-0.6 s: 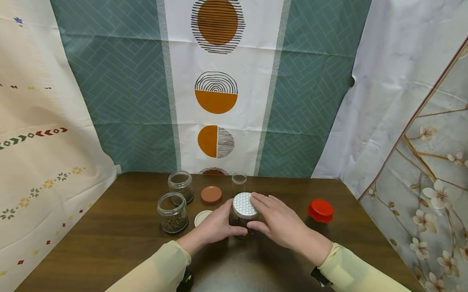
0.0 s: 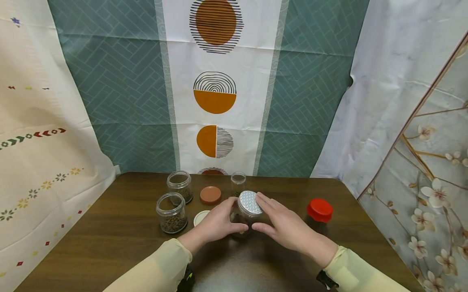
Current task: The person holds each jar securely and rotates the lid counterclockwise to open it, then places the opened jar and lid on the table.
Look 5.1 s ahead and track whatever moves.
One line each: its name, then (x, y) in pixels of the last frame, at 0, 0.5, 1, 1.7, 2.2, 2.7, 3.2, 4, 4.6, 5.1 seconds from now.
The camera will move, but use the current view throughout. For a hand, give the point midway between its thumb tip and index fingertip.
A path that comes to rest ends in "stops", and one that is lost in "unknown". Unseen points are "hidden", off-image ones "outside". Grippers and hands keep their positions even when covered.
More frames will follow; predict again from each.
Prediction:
right hand: (252, 212) (254, 213) (256, 212) (253, 199) (251, 200) (252, 202) (252, 206) (251, 199) (252, 205) (252, 208)

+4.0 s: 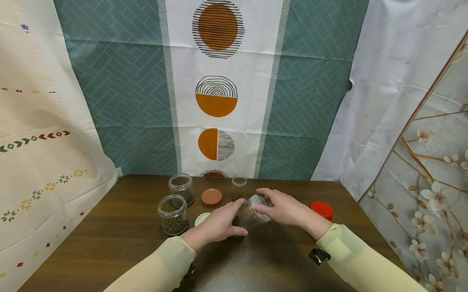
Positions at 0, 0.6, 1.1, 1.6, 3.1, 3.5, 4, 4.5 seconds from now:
white checkered lid: (259, 207) (259, 207) (259, 207) (259, 207) (263, 207) (268, 205) (273, 207) (267, 215)
right hand: (252, 201) (253, 207) (253, 210) (251, 202) (255, 211) (259, 207) (264, 209) (260, 217)

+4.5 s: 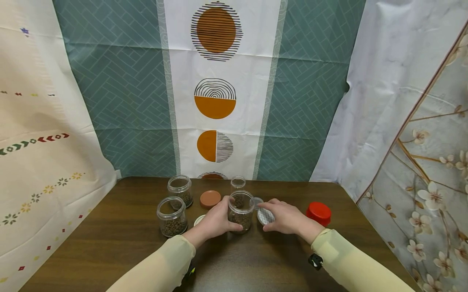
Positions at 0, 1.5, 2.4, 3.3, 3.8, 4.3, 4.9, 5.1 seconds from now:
red plastic lid: (319, 213) (319, 213) (319, 213) (315, 217) (311, 220) (301, 228) (279, 238) (272, 241)
narrow glass jar of dark spice: (311, 232) (311, 232) hidden (312, 231) (308, 237) (298, 245) (276, 256) (268, 259)
left hand: (236, 214) (231, 206) (225, 211) (218, 222) (217, 228) (217, 230) (218, 233) (218, 235)
right hand: (259, 218) (256, 223) (289, 215) (310, 222) (307, 227) (296, 236) (276, 244) (269, 245)

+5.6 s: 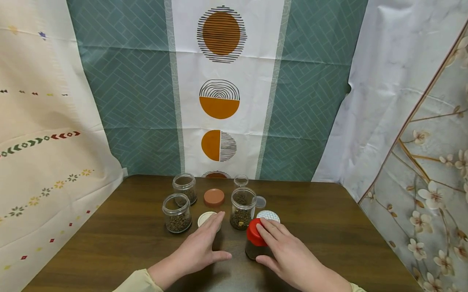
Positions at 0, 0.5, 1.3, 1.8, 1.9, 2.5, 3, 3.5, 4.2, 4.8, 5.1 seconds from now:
narrow glass jar of dark spice: (253, 250) (248, 250) (251, 247) (250, 244) (250, 244) (247, 245) (245, 244) stops
left hand: (226, 234) (230, 236) (246, 242) (251, 246) (251, 247) (248, 249) (245, 249) stops
right hand: (254, 241) (251, 239) (259, 239) (261, 239) (261, 239) (257, 232) (255, 235) (256, 238) (251, 233) (253, 237) (251, 237)

